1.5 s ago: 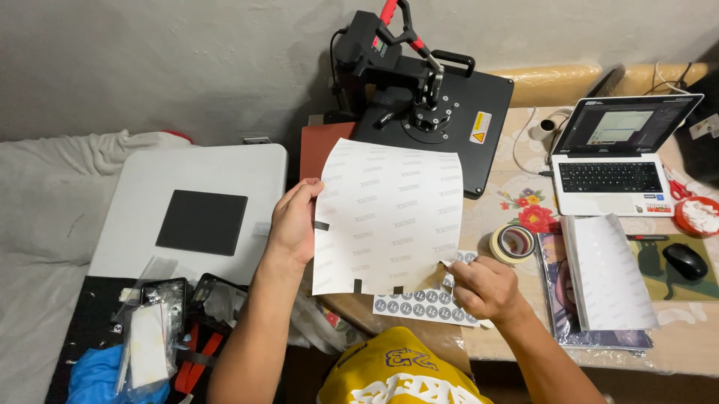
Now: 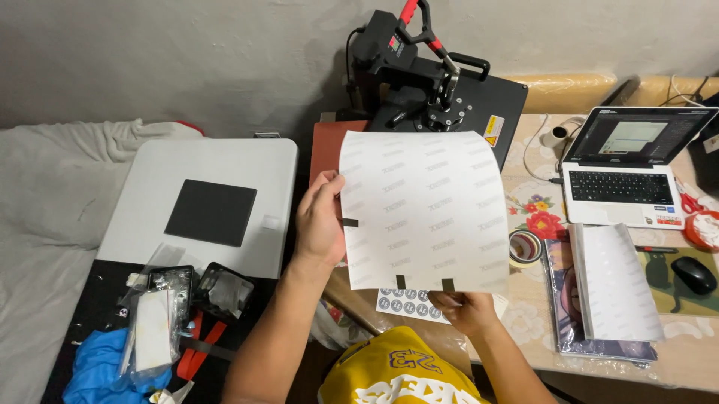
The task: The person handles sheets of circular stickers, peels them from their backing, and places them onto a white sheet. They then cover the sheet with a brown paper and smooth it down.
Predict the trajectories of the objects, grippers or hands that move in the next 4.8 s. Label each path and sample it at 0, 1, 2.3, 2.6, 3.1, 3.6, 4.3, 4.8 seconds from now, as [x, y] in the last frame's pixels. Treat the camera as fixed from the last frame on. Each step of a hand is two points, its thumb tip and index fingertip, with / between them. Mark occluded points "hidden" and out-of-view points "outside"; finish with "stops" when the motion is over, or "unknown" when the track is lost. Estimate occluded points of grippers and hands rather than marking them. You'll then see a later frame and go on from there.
glossy sheet of black round stickers: [425, 211] [414, 211] [426, 232] [417, 236] [398, 298] [387, 307] [378, 303] [384, 298]
black tape piece: [448, 285] [450, 264] [461, 254] [451, 263] [463, 260] [474, 257] [467, 260] [466, 264]
black tape piece: [400, 282] [407, 268] [421, 262] [418, 257] hidden hidden hidden hidden
black tape piece: [349, 222] [352, 219] [368, 215] [371, 203] hidden hidden hidden hidden
left hand: [340, 178]/[343, 186] [336, 178]/[339, 190] [377, 236]/[383, 226] [398, 259]/[395, 224] [392, 255]/[391, 251] [399, 259]/[406, 262] [399, 274]/[417, 281] [400, 266]/[411, 274]
right hand: [447, 287]/[462, 305] [459, 272]/[462, 285] [468, 265]/[467, 258] [451, 273]/[457, 264] [453, 279]/[457, 289] [451, 259]/[460, 272] [451, 267]/[458, 274] [455, 270]/[450, 276]

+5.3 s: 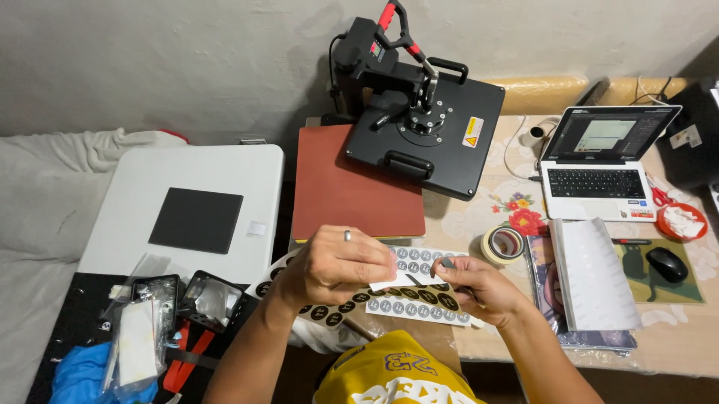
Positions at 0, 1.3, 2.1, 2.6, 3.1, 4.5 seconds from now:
glossy sheet of black round stickers: [351, 301] [361, 287] [374, 281] [374, 295] [407, 249] [393, 240]
black tape piece: hidden hidden [415, 218] [425, 239] [434, 259] hidden
left hand: [378, 281]/[396, 284] [375, 224]/[378, 226] [381, 207]/[385, 216] [397, 234]/[405, 231] [414, 287]/[423, 281] [417, 302]/[420, 296]
right hand: [438, 269]/[434, 277] [497, 234]/[491, 242] [417, 237]/[433, 215] [437, 220]/[436, 219] [442, 248]/[448, 262] [432, 242]/[435, 255]

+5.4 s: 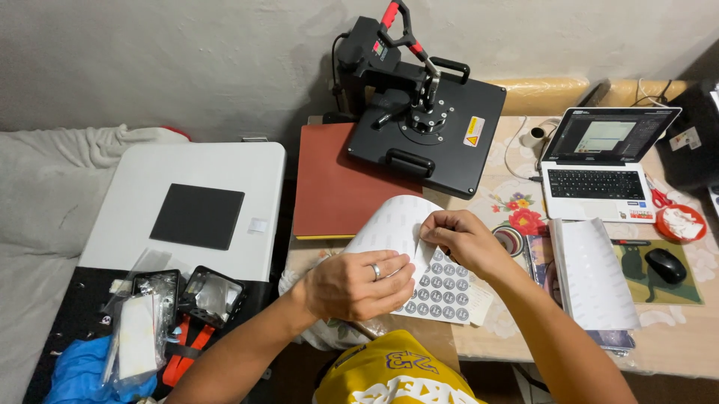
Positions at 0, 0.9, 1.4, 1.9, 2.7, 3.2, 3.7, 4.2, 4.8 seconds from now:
glossy sheet of black round stickers: [393, 236] [388, 266] [399, 239] [419, 233] [404, 268] [404, 278] [398, 294] [396, 297] [385, 260]
left hand: [410, 298]/[413, 286] [345, 194]/[352, 195] [342, 174]/[344, 176] [359, 187]/[362, 183] [402, 255]/[407, 258] [404, 245]/[410, 253] [402, 251]/[407, 259] [402, 251]/[404, 261] [379, 223]/[383, 233]
right hand: [426, 234]/[426, 245] [477, 243]/[478, 237] [462, 252]/[459, 252] [380, 259]/[387, 250] [432, 254]/[430, 260] [434, 257]/[427, 258] [431, 261]/[435, 269] [435, 270]/[438, 275] [455, 272]/[463, 278]

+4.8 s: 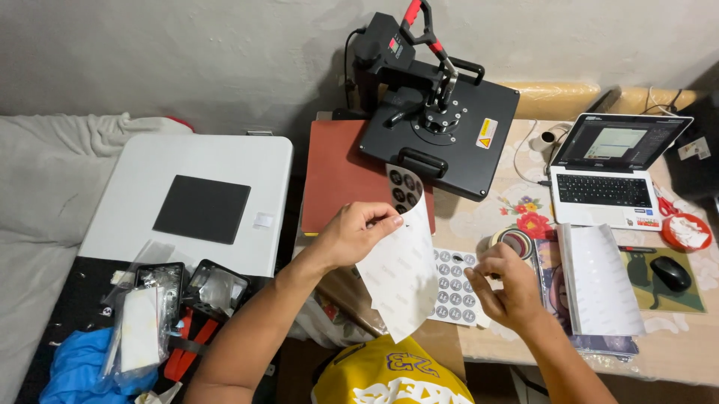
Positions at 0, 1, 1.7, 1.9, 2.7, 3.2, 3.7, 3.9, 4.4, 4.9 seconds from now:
glossy sheet of black round stickers: [402, 256] [439, 224] [421, 260] [412, 261] [339, 251] hidden hidden hidden hidden hidden
sheet of faded grey circle prints: [449, 288] [449, 288] [449, 288] [449, 288] [449, 288] [415, 288] [421, 284] [423, 282] [427, 280] [436, 283]
left hand: [397, 219]/[401, 229] [388, 231]/[392, 239] [354, 204]/[369, 198] [342, 215]/[356, 195] [311, 300]/[296, 253] unknown
right hand: [470, 270]/[478, 277] [491, 267]/[500, 259] [512, 247]/[452, 242] [466, 257]/[453, 252] [454, 241]/[444, 240] [451, 282]/[449, 280] [472, 289]/[464, 302] [490, 297]/[475, 317] [462, 313]/[467, 317] [467, 308]/[467, 318]

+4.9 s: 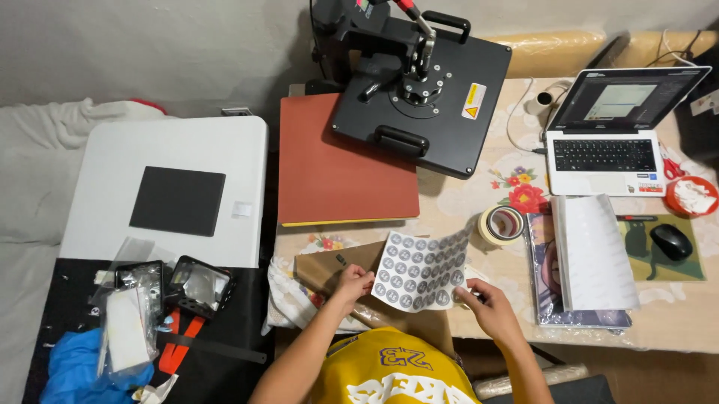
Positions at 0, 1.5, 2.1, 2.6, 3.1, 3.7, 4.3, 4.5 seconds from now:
sheet of faded grey circle prints: [420, 270] [156, 216] [173, 196] stops
left hand: [374, 273]/[366, 275] [199, 228]/[206, 228] [340, 261]/[338, 248] [354, 268]/[357, 269] [425, 266]/[425, 265] [473, 296]/[482, 288] [437, 300]/[438, 302] [450, 307]/[452, 308]
right hand: [457, 288]/[457, 298] [422, 273]/[416, 279] [425, 281]/[426, 291] [438, 270]/[429, 276] [434, 242]/[421, 242] [491, 271]/[477, 279] outside outside

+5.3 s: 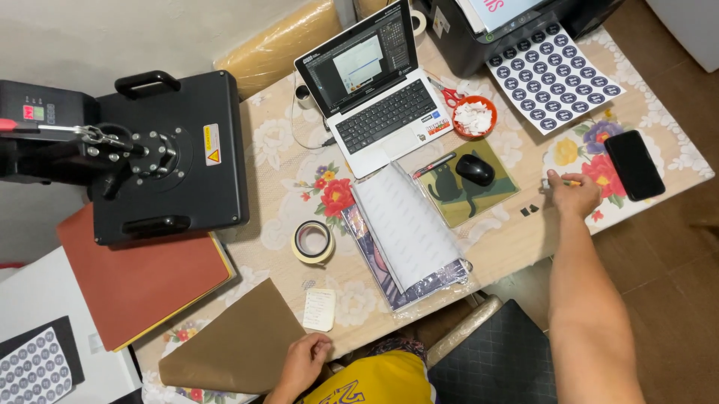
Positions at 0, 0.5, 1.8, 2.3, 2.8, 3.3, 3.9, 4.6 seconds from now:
white sheet with faint circles: hidden hidden [236, 335] [211, 313] [207, 289] [204, 263] [193, 238] [183, 243]
left hand: [327, 345]/[332, 344] [335, 341]/[338, 340] [179, 358]/[206, 286] [173, 333]/[163, 320] [184, 302]/[173, 299] [179, 276]/[160, 272] [179, 249]/[160, 243] [186, 259]/[164, 245]
right hand: [551, 170]/[562, 178] [514, 176]/[519, 186] [281, 333]/[284, 334] [242, 287]/[244, 289] [214, 289]/[240, 274] [224, 274]/[247, 261] [223, 273]/[224, 249] [223, 277]/[216, 254]

